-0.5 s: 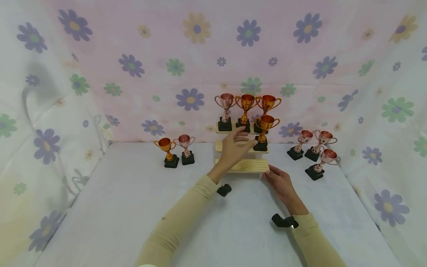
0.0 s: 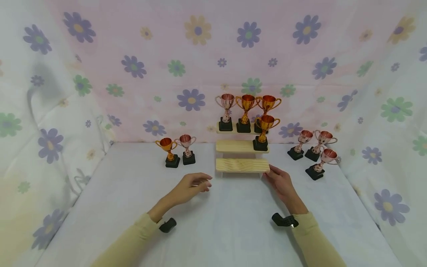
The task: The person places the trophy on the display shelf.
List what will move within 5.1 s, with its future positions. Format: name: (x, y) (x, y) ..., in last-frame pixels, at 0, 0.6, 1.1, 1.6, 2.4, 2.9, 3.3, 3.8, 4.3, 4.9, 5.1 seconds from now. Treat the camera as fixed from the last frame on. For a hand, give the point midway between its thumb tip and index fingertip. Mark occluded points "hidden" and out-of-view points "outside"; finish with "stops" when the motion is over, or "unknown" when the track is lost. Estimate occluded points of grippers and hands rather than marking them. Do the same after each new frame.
gold trophy with black base: (169, 152) (169, 152) (169, 152) (169, 152) (167, 157) (177, 162) (193, 160) (220, 163) (231, 150) (236, 149) (239, 144)
left hand: (206, 180) (155, 171) (154, 156) (160, 148) (162, 150) (170, 152) (186, 150) (216, 154) (229, 142) (234, 137) (236, 132)

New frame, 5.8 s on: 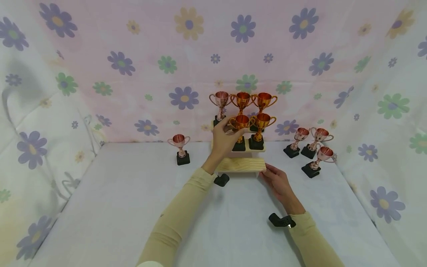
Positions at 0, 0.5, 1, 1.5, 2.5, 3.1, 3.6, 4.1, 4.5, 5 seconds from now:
rose-pink trophy with black base: (181, 149) (181, 149) (181, 149) (181, 149) (181, 149) (180, 149) (183, 150) (198, 139) (211, 135) (217, 134)
left hand: (238, 122) (237, 123) (221, 151) (188, 177) (168, 146) (175, 144) (178, 146) (191, 133) (205, 128) (213, 127)

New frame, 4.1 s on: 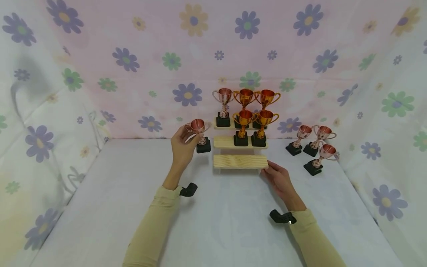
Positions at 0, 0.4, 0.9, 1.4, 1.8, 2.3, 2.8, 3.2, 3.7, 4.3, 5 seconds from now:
rose-pink trophy with black base: (201, 136) (213, 131) (220, 130) (223, 129) stops
rose-pink trophy with black base: (320, 159) (320, 159) (320, 159) (320, 159) (320, 159) (320, 159) (320, 159) (320, 159) (316, 160) (275, 157) (228, 152)
left hand: (194, 130) (208, 125) (216, 124) (219, 122) (220, 122) (202, 141) (208, 167) (211, 165) stops
right hand: (262, 163) (262, 163) (262, 163) (262, 163) (262, 163) (267, 165) (323, 168) (321, 151) (312, 150) (269, 150) (224, 144)

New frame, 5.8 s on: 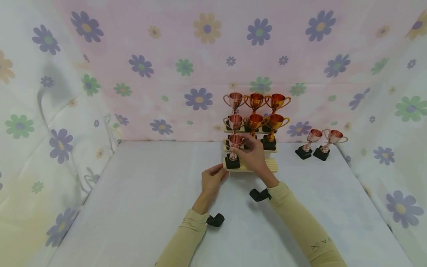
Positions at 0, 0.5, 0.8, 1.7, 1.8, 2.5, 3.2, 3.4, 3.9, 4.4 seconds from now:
rose-pink trophy with black base: (309, 144) (309, 144) (309, 144) (309, 144) (309, 144) (309, 144) (307, 142) (304, 142) (300, 145) (297, 150)
right hand: (229, 142) (229, 142) (234, 145) (321, 149) (328, 146) (311, 137) (304, 132) (304, 133) (298, 136) (293, 141)

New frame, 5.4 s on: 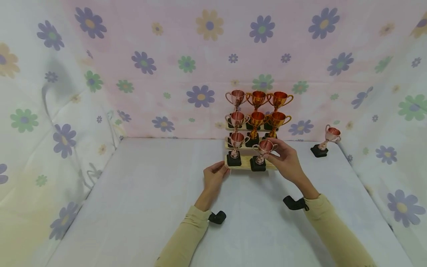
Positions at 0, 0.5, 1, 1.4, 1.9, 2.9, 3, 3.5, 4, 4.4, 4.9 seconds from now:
rose-pink trophy with black base: (326, 142) (326, 142) (326, 142) (326, 142) (326, 142) (326, 142) (326, 142) (325, 142) (324, 142) (322, 143) (315, 143)
right hand: (262, 148) (254, 144) (254, 142) (253, 142) (287, 137) (331, 139) (329, 138) (326, 134) (324, 134) (323, 135) (318, 136)

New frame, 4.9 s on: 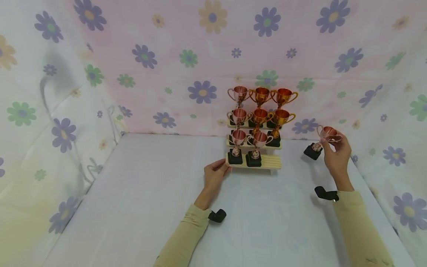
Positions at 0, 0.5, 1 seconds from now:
rose-pink trophy with black base: (320, 142) (306, 149) (286, 154)
right hand: (322, 135) (307, 142) (287, 148)

